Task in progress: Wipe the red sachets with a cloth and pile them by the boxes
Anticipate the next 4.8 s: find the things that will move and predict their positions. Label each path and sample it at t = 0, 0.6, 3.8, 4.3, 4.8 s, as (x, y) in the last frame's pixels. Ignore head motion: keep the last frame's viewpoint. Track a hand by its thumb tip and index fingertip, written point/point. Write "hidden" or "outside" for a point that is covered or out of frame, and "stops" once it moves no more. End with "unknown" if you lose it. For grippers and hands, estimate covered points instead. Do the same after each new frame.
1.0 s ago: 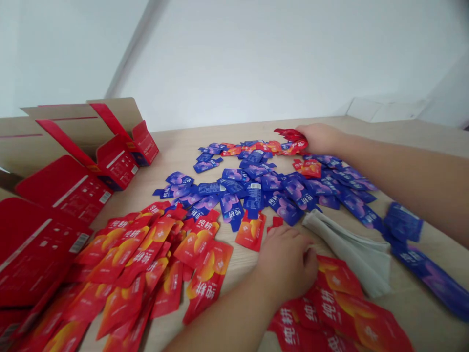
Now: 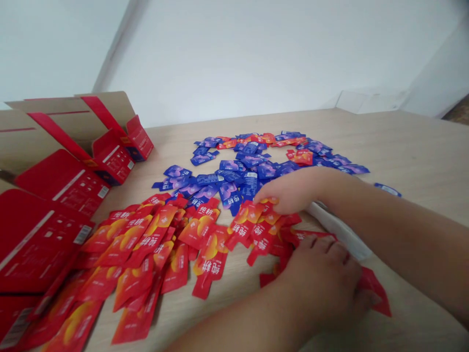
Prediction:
right hand: (272, 206)/(256, 205) (258, 181)/(243, 174) (295, 149)/(295, 140) (299, 154)/(291, 145) (296, 154)/(291, 146)

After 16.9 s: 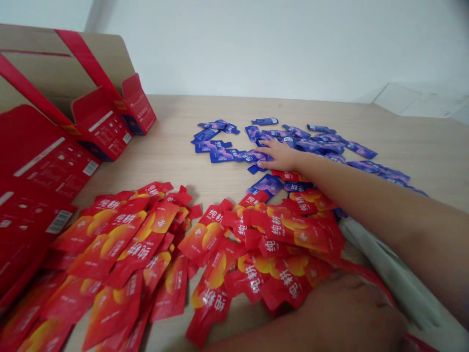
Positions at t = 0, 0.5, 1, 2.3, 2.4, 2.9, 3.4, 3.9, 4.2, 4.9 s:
pale grey cloth: (396, 279) (396, 279) (396, 279) (398, 249) (402, 247) (443, 310) (334, 285) outside outside outside
red and orange sachet: hidden hidden hidden (350, 293) (357, 295) (354, 321) outside outside outside outside
left hand: outside/(389, 335) outside/(390, 333) (417, 346)/(382, 318) (361, 316)/(345, 267) (357, 317)/(337, 285) outside/(341, 312) outside/(348, 350) outside outside/(314, 328) (297, 330)/(310, 287)
right hand: (256, 165)/(254, 150) (258, 160)/(255, 152) (323, 172)/(313, 160) (374, 234)/(367, 226) (382, 233)/(375, 223) (405, 266)/(396, 241) (324, 267)/(306, 246) (363, 307)/(339, 254) outside/(332, 316) outside/(321, 294)

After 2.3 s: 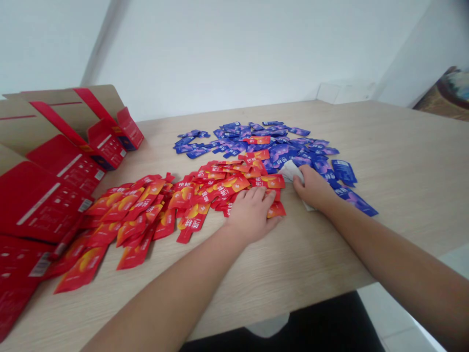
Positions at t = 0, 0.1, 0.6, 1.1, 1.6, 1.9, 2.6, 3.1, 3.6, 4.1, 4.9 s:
pale grey cloth: (293, 175) (293, 172) (281, 180) (255, 198) (257, 196) (256, 214) (257, 231) (262, 207) (257, 231) (255, 204) (268, 236)
red and orange sachet: (276, 209) (278, 208) (271, 217) (267, 240) (267, 238) (267, 244) (256, 258) (259, 242) (261, 250) (265, 240) (264, 253)
left hand: (281, 218)/(274, 197) (277, 219)/(270, 209) (273, 245)/(267, 217) (259, 244)/(268, 232) (265, 254)/(261, 240) (256, 240)/(252, 229) (242, 233)/(251, 210) (246, 232)/(255, 217) (246, 244)/(251, 198) (272, 258)/(245, 205) (237, 204)/(225, 185)
right hand: (294, 177)/(293, 175) (296, 174)/(295, 171) (291, 179)/(288, 169) (263, 201)/(253, 193) (264, 201)/(256, 181) (264, 220)/(252, 211) (261, 257)/(248, 204) (268, 219)/(255, 208) (264, 236)/(264, 239) (257, 212)/(254, 203) (276, 259)/(251, 228)

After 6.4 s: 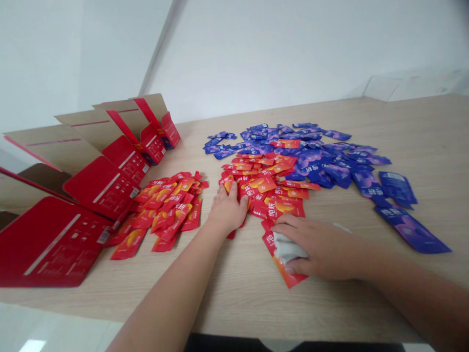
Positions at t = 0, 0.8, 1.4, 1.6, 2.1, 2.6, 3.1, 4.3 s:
pale grey cloth: (289, 250) (289, 235) (280, 224) (277, 221) (276, 235) (296, 252) (289, 262) (274, 229)
red and orange sachet: (283, 265) (291, 261) (279, 253) (278, 252) (277, 254) (272, 257) (272, 257) hidden
left hand: (245, 195)/(232, 183) (289, 281)/(277, 224) (276, 281)/(271, 212) (275, 280)/(270, 212) (275, 275)/(271, 211) (273, 246)/(268, 207) (276, 231)/(270, 231) (260, 234)/(262, 224)
right hand: (290, 268)/(271, 232) (289, 238)/(280, 234) unknown

